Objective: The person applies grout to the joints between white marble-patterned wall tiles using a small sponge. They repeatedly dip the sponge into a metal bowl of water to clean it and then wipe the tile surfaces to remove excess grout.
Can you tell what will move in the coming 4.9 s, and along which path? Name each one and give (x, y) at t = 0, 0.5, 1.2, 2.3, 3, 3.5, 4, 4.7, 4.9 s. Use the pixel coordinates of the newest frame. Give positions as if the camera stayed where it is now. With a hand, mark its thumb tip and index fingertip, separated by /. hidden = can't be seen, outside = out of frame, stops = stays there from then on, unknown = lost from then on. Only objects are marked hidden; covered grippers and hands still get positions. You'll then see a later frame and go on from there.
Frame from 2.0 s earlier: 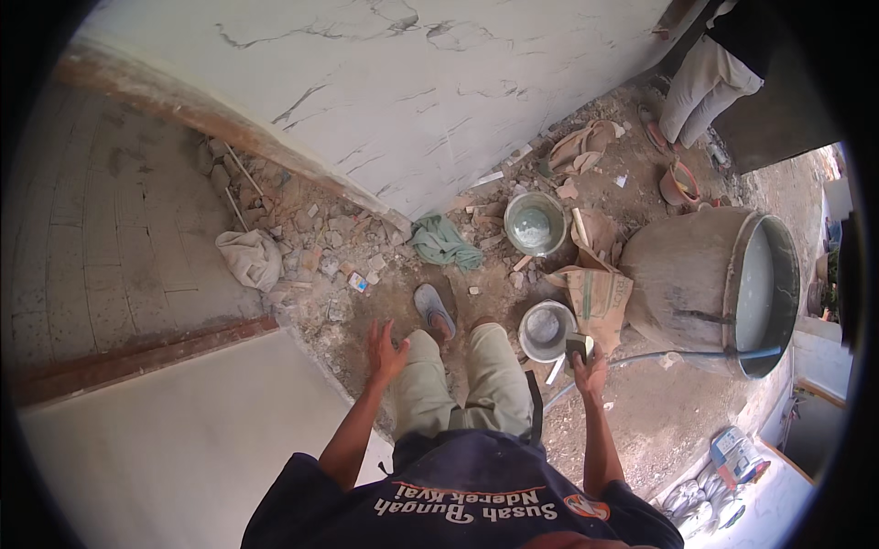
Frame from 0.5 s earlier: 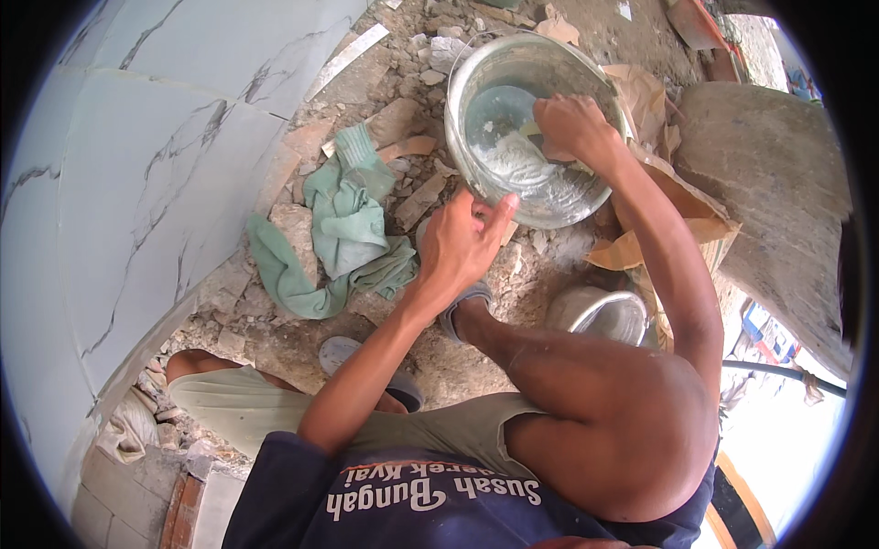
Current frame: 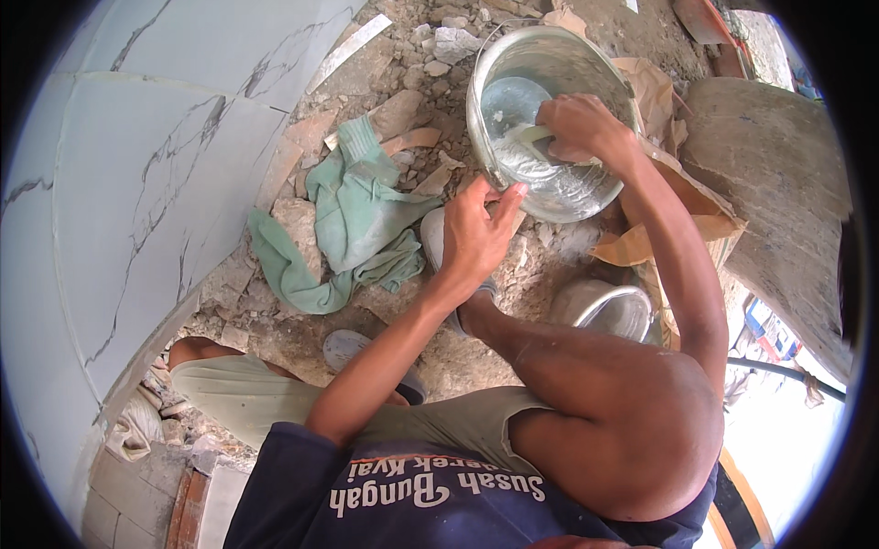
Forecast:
small olive-green square grout sponge: (537, 137) (614, 127) (311, 133) (289, 143) (290, 125) (292, 125) (289, 123) (264, 158) (289, 133)
grey-green bucket of white grout: (554, 126) (576, 122) (575, 107) stops
left hand: (522, 188)/(515, 182) (547, 182)/(542, 179) (365, 302)/(350, 257) (352, 300)/(346, 272) (351, 298)/(344, 275) (356, 306)/(348, 267) (350, 302)/(342, 278) (351, 298)/(342, 262) (352, 301)/(345, 266)
right hand: (559, 135)/(555, 128) (618, 125)/(606, 85) (312, 126)/(328, 122) (290, 140)/(304, 122) (291, 119)/(312, 116) (282, 129)/(304, 116) (292, 118)/(305, 116) (253, 174)/(271, 135) (288, 136)/(311, 108)

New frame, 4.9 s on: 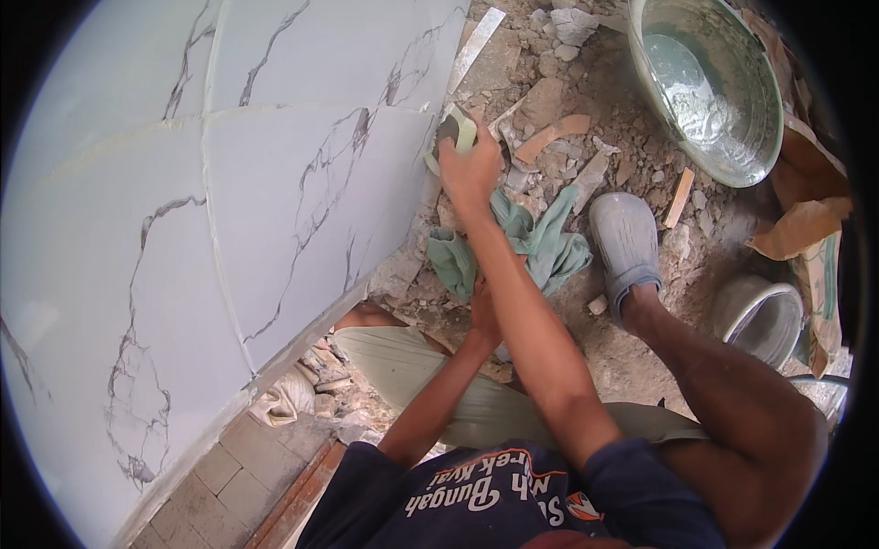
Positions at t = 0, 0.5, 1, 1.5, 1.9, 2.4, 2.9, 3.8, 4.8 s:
small olive-green square grout sponge: (450, 137) (448, 135) (448, 127) outside hidden hidden (487, 12) (474, 1) outside
grey-green bucket of white grout: (706, 85) (706, 85) (706, 85) (706, 85) (706, 85) (671, 102) (486, 326) (462, 333) (460, 322)
left hand: (526, 295)/(520, 260) (528, 291)/(516, 257) (526, 293)/(517, 267) (540, 291)/(522, 255) (675, 178)/(638, 149) (598, 173)/(585, 141) (428, 399)/(417, 368) (422, 406)/(407, 379) (419, 395)/(404, 369)
right hand: (450, 140)/(465, 112) (441, 150)/(447, 117) (445, 128)/(459, 105) unknown

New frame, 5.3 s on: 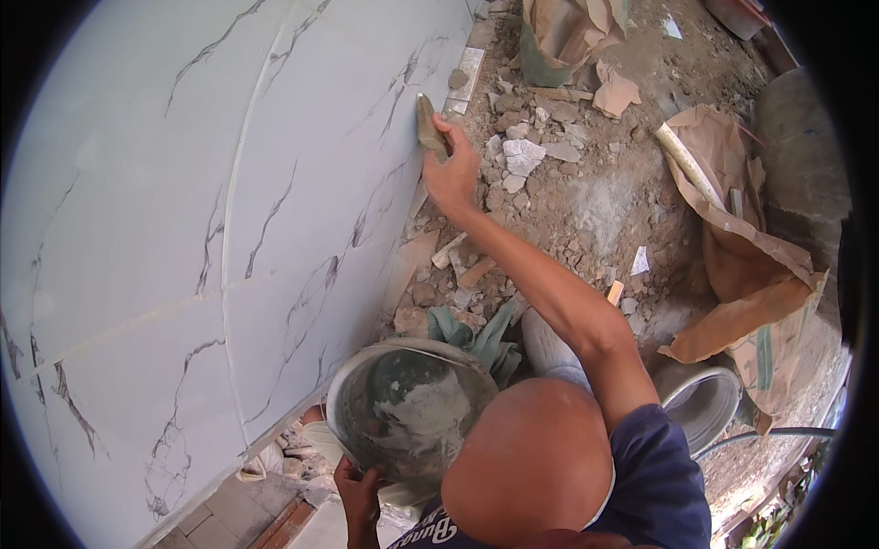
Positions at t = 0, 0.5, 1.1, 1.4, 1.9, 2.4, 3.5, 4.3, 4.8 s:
small olive-green square grout sponge: (430, 128) (429, 111) (426, 150) (436, 112) (718, 109) (825, 287) (603, 123) (571, 142) (585, 164)
grey-green bucket of white grout: (412, 414) (418, 414) (417, 413) (416, 416) (465, 381) (713, 170) (637, 168) (645, 171) (595, 155)
left hand: (378, 467)/(368, 444) (384, 466)/(373, 444) (383, 466)/(371, 443) (384, 468)/(373, 446) (445, 366)/(436, 339) (669, 191)/(650, 191) (536, 184)/(519, 176) (552, 189)/(542, 175) (499, 193)/(484, 183)
right hand: (431, 145)/(437, 113) (434, 116)/(451, 101) (434, 159)/(444, 137) (434, 109)/(451, 97) (725, 108)/(730, 91) (825, 280)/(832, 265) (616, 137)/(611, 102) (592, 158)/(588, 128) (589, 167)/(563, 140)

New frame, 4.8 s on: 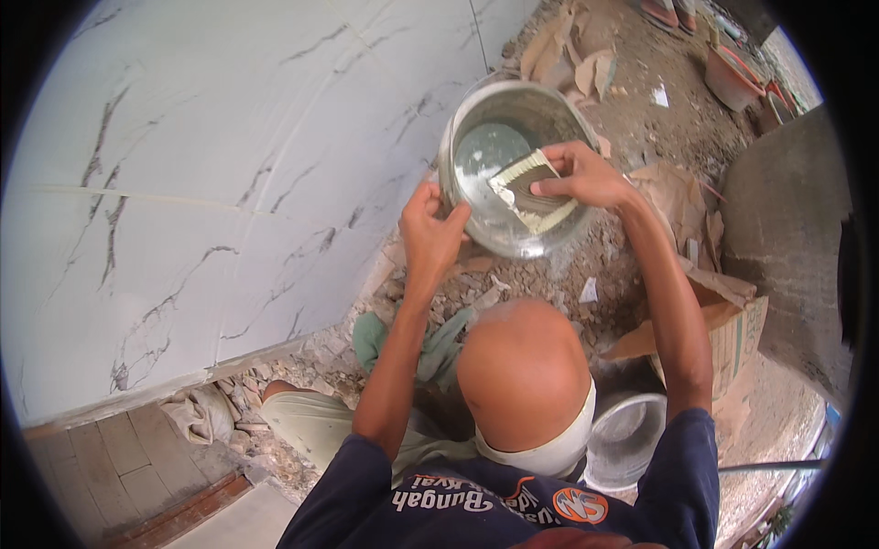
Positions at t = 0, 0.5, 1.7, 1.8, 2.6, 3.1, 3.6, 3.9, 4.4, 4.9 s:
small olive-green square grout sponge: (534, 191) outside outside outside outside outside outside outside (438, 17) (434, 7)
grey-green bucket of white grout: (519, 167) (413, 267) (422, 291) (428, 291) (424, 297) (426, 300) (430, 307) (427, 311) (427, 307) (420, 313)
left hand: (464, 203)/(454, 194) (360, 319)/(343, 316) (376, 338)/(359, 338) (381, 338)/(364, 339) (381, 344)/(364, 341) (384, 348)/(372, 348) (386, 350)/(372, 350) (387, 350)/(373, 349) (384, 349)/(374, 348) (384, 361)/(370, 361)
right hand: (535, 192)/(521, 172) outside outside outside outside outside outside outside (435, 13)/(441, 11) (445, 25)/outside

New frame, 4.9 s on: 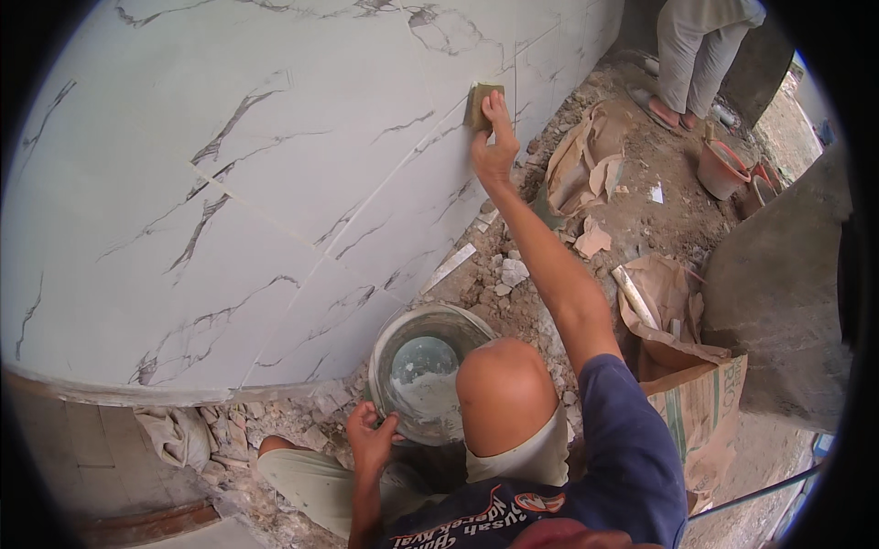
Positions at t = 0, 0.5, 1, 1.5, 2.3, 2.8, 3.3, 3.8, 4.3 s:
small olive-green square grout sponge: (483, 107) (475, 116) (503, 79) (488, 267) (461, 351) (491, 321) (522, 168) (488, 120) (497, 118)
grey-green bucket of white grout: (433, 373) (431, 377) (437, 375) (448, 344) (452, 347) (463, 343) (440, 354) (432, 359) (434, 358)
left hand: (394, 414)/(382, 412) (394, 417)/(381, 419) (397, 417)/(386, 416) (404, 373)/(397, 367) (426, 375)/(412, 365) (422, 376)/(414, 372) (399, 397)/(388, 394) (393, 403)/(381, 403) (392, 401)/(387, 393)
right hand: (488, 124)/(485, 97) (473, 138)/(477, 104) (499, 96)/(510, 75) (487, 268)/(477, 248) (475, 353)/(466, 334) (493, 321)/(475, 305) (522, 170)/(527, 165) (484, 135)/(498, 109) (488, 135)/(498, 112)

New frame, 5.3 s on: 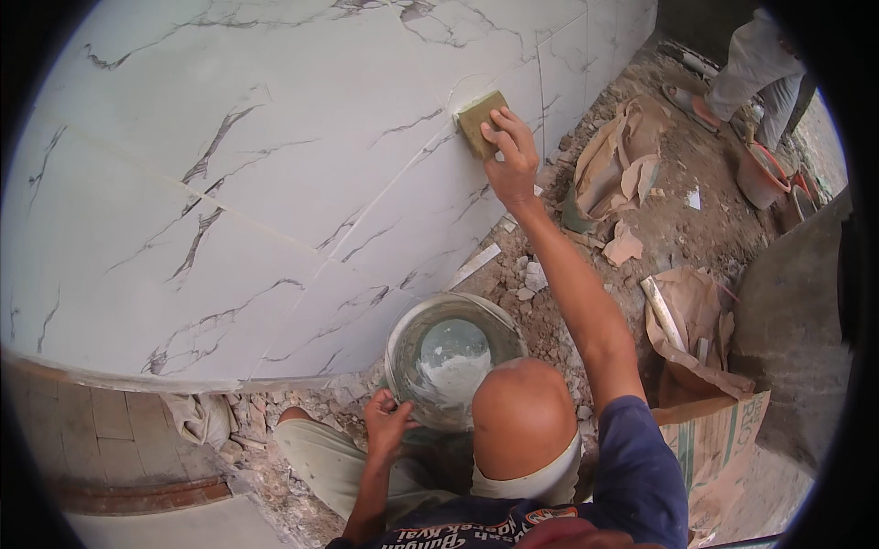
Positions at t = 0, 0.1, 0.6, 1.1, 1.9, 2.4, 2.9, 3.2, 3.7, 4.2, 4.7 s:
small olive-green square grout sponge: (483, 122) (485, 142) (478, 134) (492, 93) (463, 147) (502, 125) (465, 145) (545, 77) (552, 67) (454, 128) (518, 180)
right hand: (494, 138)/(485, 125) (499, 152)/(490, 138) (472, 147)/(483, 123) (497, 105)/(503, 83) (488, 155)/(477, 132) (509, 136)/(506, 119) (473, 162)/(473, 130) (539, 88)/(549, 67) (542, 79)/(550, 65) (473, 147)/(470, 109) (516, 191)/(524, 171)

